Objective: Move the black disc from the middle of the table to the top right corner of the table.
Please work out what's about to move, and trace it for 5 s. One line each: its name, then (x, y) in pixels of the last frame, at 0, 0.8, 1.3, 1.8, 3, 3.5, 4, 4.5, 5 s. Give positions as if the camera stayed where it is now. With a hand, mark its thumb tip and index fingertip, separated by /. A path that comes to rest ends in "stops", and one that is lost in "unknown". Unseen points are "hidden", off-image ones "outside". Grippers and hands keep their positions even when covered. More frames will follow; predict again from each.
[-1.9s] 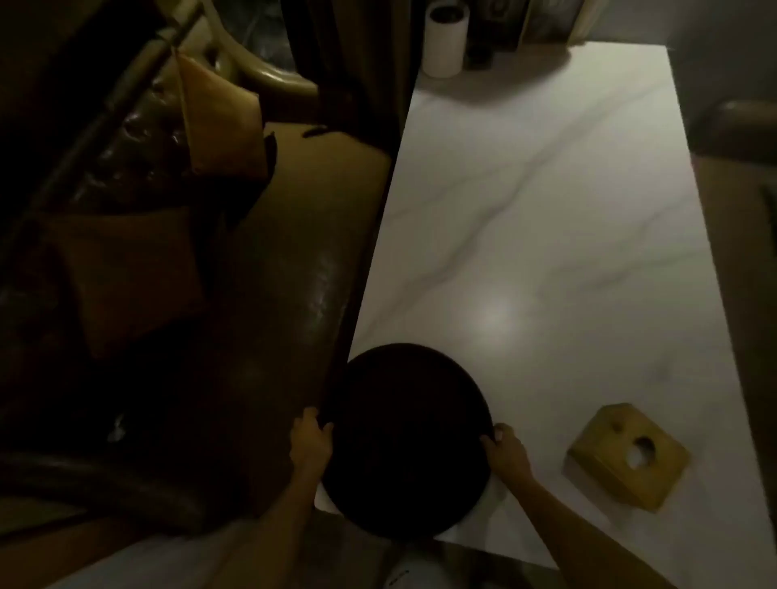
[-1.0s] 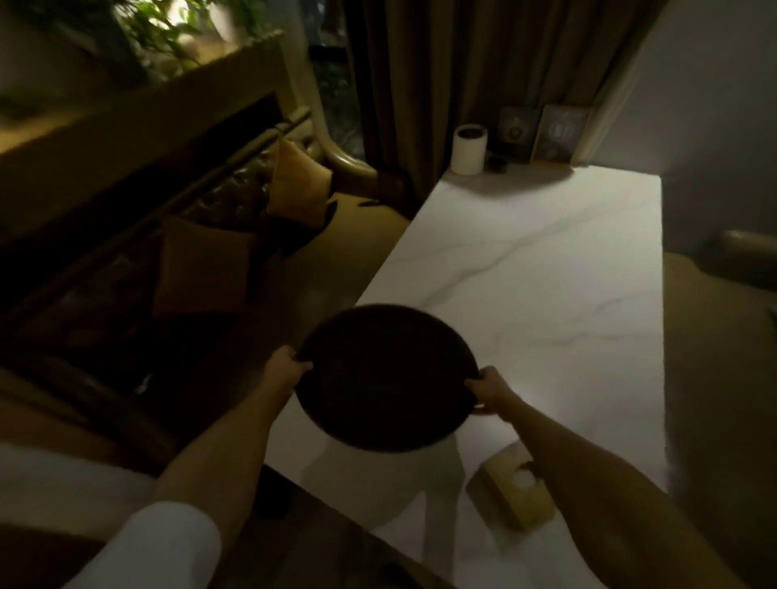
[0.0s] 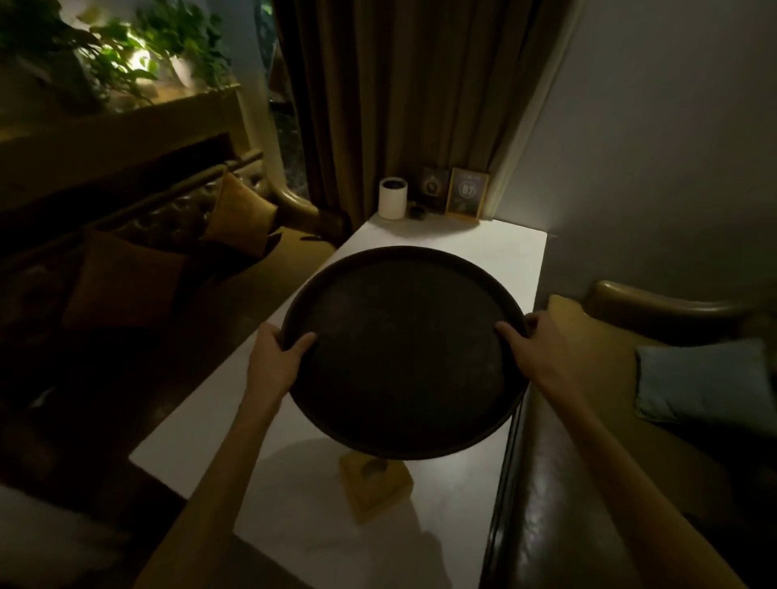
black round tray: (406, 352) (350, 333) (392, 270) (412, 240) (459, 219) (456, 241) stops
left hand: (313, 334)/(291, 340) (258, 343)/(238, 359) (329, 281)/(313, 299) (356, 247)/(344, 259) (435, 221)/(420, 226) (428, 247)/(423, 250) (440, 254)/(423, 248) stops
right hand: (499, 321)/(518, 322) (406, 282)/(415, 280) (426, 226)/(432, 227) (445, 201)/(451, 202) (481, 208)/(489, 210) (477, 229)/(484, 232) (485, 247)/(484, 244) stops

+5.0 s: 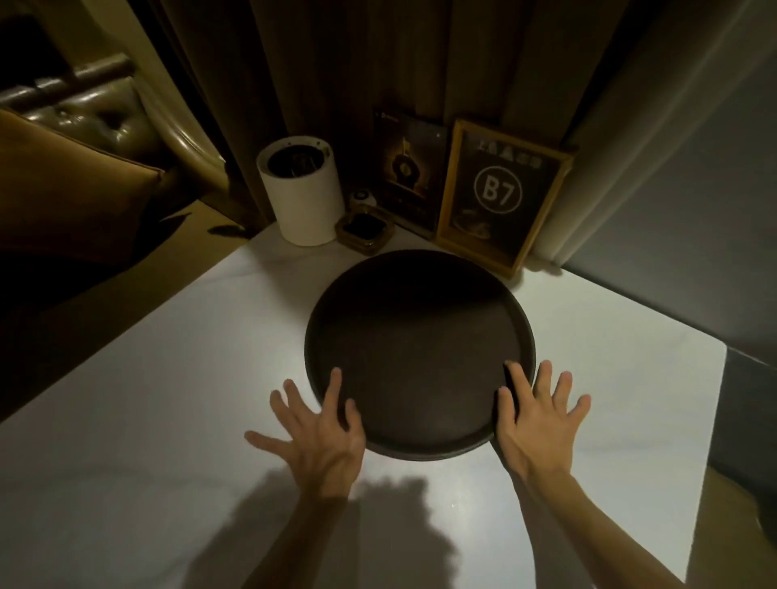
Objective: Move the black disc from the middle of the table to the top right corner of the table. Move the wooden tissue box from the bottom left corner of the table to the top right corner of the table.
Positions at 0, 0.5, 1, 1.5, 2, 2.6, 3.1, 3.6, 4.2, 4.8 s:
black round tray: (420, 355) (413, 341) (404, 335) stops
left hand: (353, 403)/(329, 369) (346, 390)/(324, 363) (332, 423)/(309, 390) outside unknown
right hand: (508, 388)/(514, 365) (501, 376)/(509, 355) (509, 376)/(509, 352) outside unknown

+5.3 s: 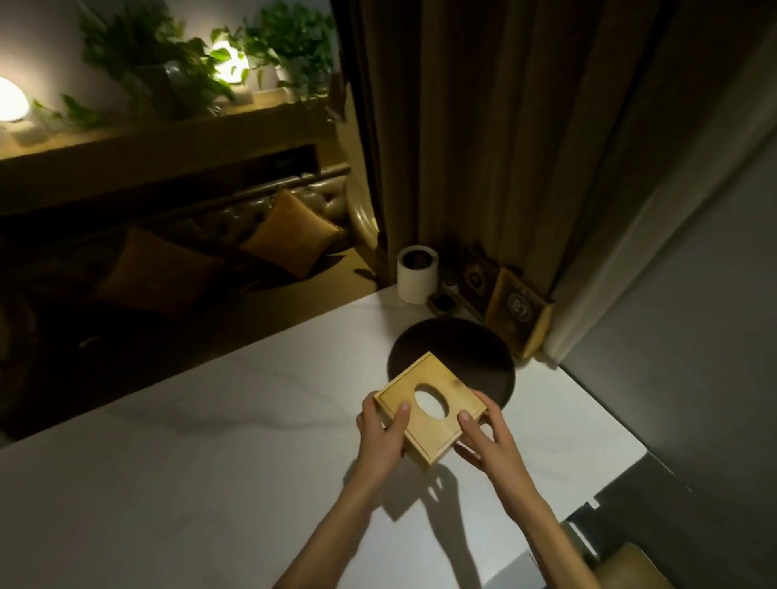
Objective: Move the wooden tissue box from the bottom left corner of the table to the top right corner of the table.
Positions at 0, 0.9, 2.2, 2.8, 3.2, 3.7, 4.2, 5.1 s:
wooden tissue box: (430, 406) (544, 444) (551, 409) (561, 372) (557, 370) (559, 370) (569, 373) (571, 369)
left hand: (408, 403)/(383, 389) (536, 442)/(513, 428) (513, 435)/(540, 409) (536, 399)/(548, 373) (534, 401)/(545, 373) (538, 402)/(547, 374) (551, 405)/(560, 381) (548, 401)/(554, 360)
right hand: (459, 412)/(465, 389) (549, 452)/(574, 437) (554, 457)/(561, 426) (557, 410)/(567, 385) (557, 405)/(564, 382) (565, 401)/(568, 380) (576, 399)/(578, 386) (576, 399)/(583, 390)

